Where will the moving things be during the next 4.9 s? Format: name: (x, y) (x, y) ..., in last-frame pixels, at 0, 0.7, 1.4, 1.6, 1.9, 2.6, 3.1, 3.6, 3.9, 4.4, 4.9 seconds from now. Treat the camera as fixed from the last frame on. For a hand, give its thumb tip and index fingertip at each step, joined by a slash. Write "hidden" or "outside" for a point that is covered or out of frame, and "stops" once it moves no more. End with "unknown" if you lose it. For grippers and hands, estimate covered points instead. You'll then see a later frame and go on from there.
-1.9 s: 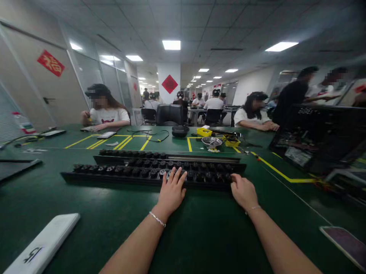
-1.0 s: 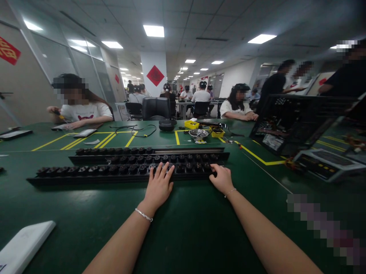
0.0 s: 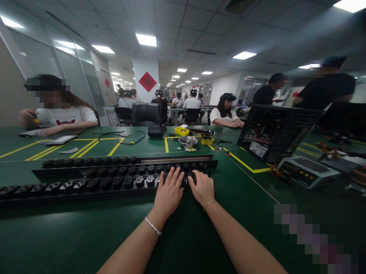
black socket module: (193, 177) (191, 176) (191, 177) (192, 176) (193, 177) (197, 176) (200, 176) (202, 176) (202, 175) stops
left hand: (184, 188)/(185, 173) (182, 191)/(188, 177) (181, 198)/(186, 182) stops
right hand: (191, 178)/(192, 173) (189, 177)/(189, 171) (190, 178)/(192, 176) (189, 179)/(193, 173) (190, 179)/(193, 173) (194, 178)/(198, 171) (197, 178)/(201, 171) (198, 178)/(207, 170) stops

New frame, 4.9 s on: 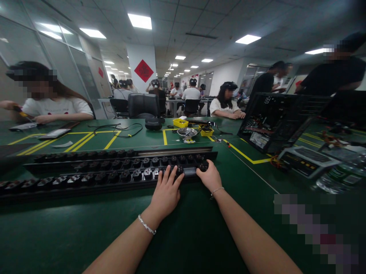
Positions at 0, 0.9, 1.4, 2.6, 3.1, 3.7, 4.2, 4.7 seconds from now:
black socket module: (204, 167) (206, 166) (208, 166) (210, 166) (211, 166) stops
right hand: (198, 169)/(206, 160) (203, 169)/(205, 159) (204, 169)/(205, 158) (206, 169)/(208, 162) (207, 168)/(207, 162) (208, 169)/(208, 162) stops

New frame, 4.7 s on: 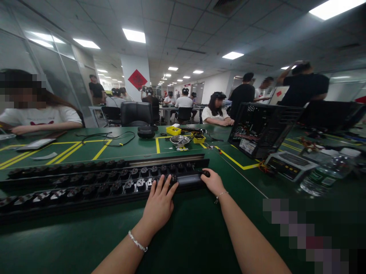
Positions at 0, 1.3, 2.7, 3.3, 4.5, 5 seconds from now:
black socket module: (206, 174) (226, 173) (238, 178) stops
right hand: (203, 176)/(202, 170) (222, 174)/(226, 170) (203, 170)/(202, 160) (169, 180)/(169, 176) (173, 180)/(173, 177) (176, 179)/(175, 177)

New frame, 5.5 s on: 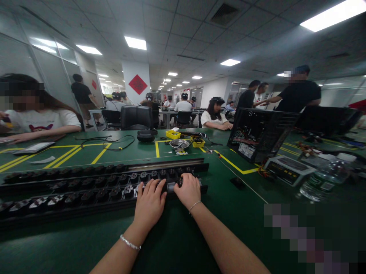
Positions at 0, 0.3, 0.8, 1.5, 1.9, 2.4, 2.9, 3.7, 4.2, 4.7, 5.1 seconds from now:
black socket module: (180, 182) (181, 181) (183, 181) (185, 180) (187, 180) (189, 180) (190, 180) (193, 179) (195, 178) (197, 179) (198, 179)
right hand: (178, 184)/(180, 178) (180, 184)/(181, 178) (180, 184)/(183, 177) (183, 183)/(186, 176) (185, 183)/(188, 175) (187, 183)/(188, 177) (188, 182)/(189, 176) (191, 182)/(193, 175) (191, 182)/(197, 174) (194, 182)/(199, 174) (194, 182)/(198, 175)

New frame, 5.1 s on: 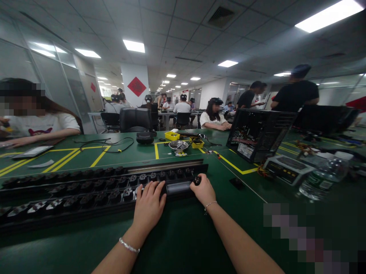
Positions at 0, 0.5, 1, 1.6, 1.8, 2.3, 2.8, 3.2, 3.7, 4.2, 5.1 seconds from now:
black socket module: (197, 180) (199, 180) (199, 180) (201, 180) (202, 179) (204, 179) (205, 179) (205, 179) (206, 179) (208, 178) (212, 179)
right hand: (194, 183)/(198, 177) (196, 183)/(199, 175) (197, 182)/(199, 176) (199, 183)/(200, 177) (199, 182)/(201, 176) (201, 182)/(202, 175) (201, 182)/(203, 175) (202, 182)/(203, 175) (203, 181)/(204, 175) (204, 181)/(206, 175) (207, 181)/(210, 176)

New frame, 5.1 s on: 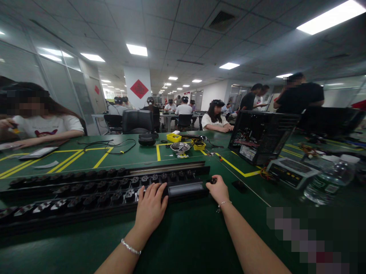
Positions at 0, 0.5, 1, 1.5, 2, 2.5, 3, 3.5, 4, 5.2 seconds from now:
black socket module: (213, 181) (223, 183) (224, 184) (225, 183) (228, 186) stops
left hand: (166, 196)/(167, 184) (166, 196)/(167, 184) (165, 196)/(167, 184) (165, 196)/(167, 184) (165, 196)/(163, 181) (161, 196)/(162, 182) (161, 195)/(160, 185) (161, 196)/(163, 189) (162, 196)/(164, 190) (162, 196)/(163, 196)
right hand: (209, 183)/(212, 178) (219, 185)/(222, 179) (220, 186)/(222, 182) (223, 186)/(226, 176) (213, 181)/(209, 173) (164, 191)/(161, 183) (161, 189)/(159, 186) (164, 190)/(161, 186) (165, 190)/(163, 185) (166, 190)/(165, 187)

